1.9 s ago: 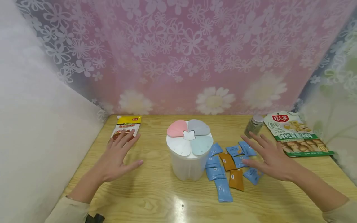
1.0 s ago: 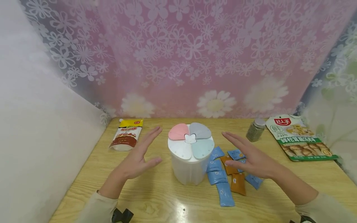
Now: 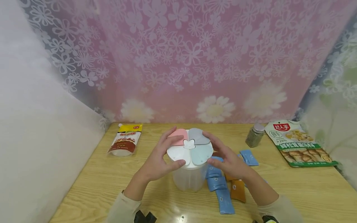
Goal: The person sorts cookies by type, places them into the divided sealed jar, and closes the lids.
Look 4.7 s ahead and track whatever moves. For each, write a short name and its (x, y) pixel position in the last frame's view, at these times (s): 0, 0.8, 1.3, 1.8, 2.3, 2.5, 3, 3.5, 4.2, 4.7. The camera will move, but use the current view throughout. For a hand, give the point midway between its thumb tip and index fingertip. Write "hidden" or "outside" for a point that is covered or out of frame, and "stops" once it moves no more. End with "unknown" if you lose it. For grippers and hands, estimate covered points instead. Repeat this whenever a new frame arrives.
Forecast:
blue cookie packet: (216, 159) (216, 159) (216, 159) (216, 159) (216, 159) (216, 159) (216, 159) (216, 159) (216, 153) (217, 146)
left hand: (188, 150) (184, 146) (183, 144) (179, 136) stops
right hand: (209, 146) (205, 152) (205, 148) (207, 147) (218, 143) (219, 144) (219, 151) (218, 155) (219, 156) (222, 149)

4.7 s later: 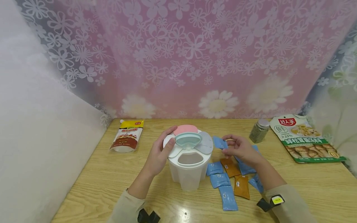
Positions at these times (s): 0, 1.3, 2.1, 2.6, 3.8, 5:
blue cookie packet: (221, 144) (210, 139) hidden hidden hidden hidden
right hand: (225, 146) (223, 139) (206, 151) (218, 149) (219, 160) (216, 166)

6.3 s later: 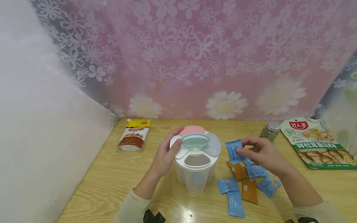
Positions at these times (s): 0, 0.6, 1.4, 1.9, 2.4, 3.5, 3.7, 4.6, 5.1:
blue cookie packet: (235, 151) (216, 144) (194, 164) hidden hidden hidden hidden hidden hidden
blue cookie packet: (228, 186) (228, 186) (228, 186) (228, 186) (228, 186) (227, 184) (228, 183) (232, 172) (230, 166)
right hand: (242, 150) (224, 145) (211, 157) (223, 157) (232, 170) (229, 183) (228, 183) (237, 171) (238, 163)

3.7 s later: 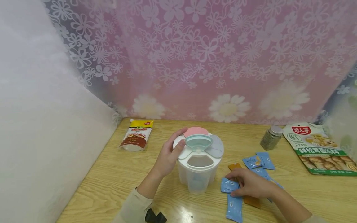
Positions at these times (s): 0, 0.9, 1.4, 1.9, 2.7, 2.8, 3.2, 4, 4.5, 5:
blue cookie packet: (230, 185) (234, 174) (234, 167) (220, 153) hidden hidden hidden hidden hidden hidden
blue cookie packet: (235, 209) (235, 209) (235, 209) (235, 209) (235, 209) (235, 209) (235, 209) (235, 209) (233, 209) (230, 200)
right hand: (230, 185) (240, 173) (241, 165) (228, 151) (216, 155) (220, 156) (238, 173) (241, 206) (238, 205) (238, 195)

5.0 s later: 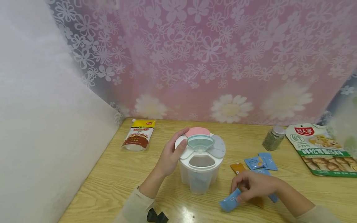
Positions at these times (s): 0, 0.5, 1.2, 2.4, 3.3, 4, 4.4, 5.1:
blue cookie packet: (231, 201) (237, 185) (218, 150) hidden hidden hidden hidden hidden
right hand: (240, 195) (246, 180) (231, 148) (228, 154) (249, 155) (255, 159) (254, 161) (257, 157)

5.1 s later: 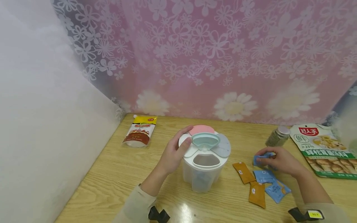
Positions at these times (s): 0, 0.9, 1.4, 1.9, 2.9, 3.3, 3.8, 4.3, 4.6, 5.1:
divided plastic jar with pastel flip lids: (204, 160) (206, 156) (206, 154) stops
blue packet with cookie picture: (262, 160) (255, 143) (233, 141) (211, 148) (210, 156) stops
right hand: (260, 157) (266, 140) (247, 136) (224, 144) (230, 147) (246, 144) (258, 150) (264, 167) (267, 171) (263, 174)

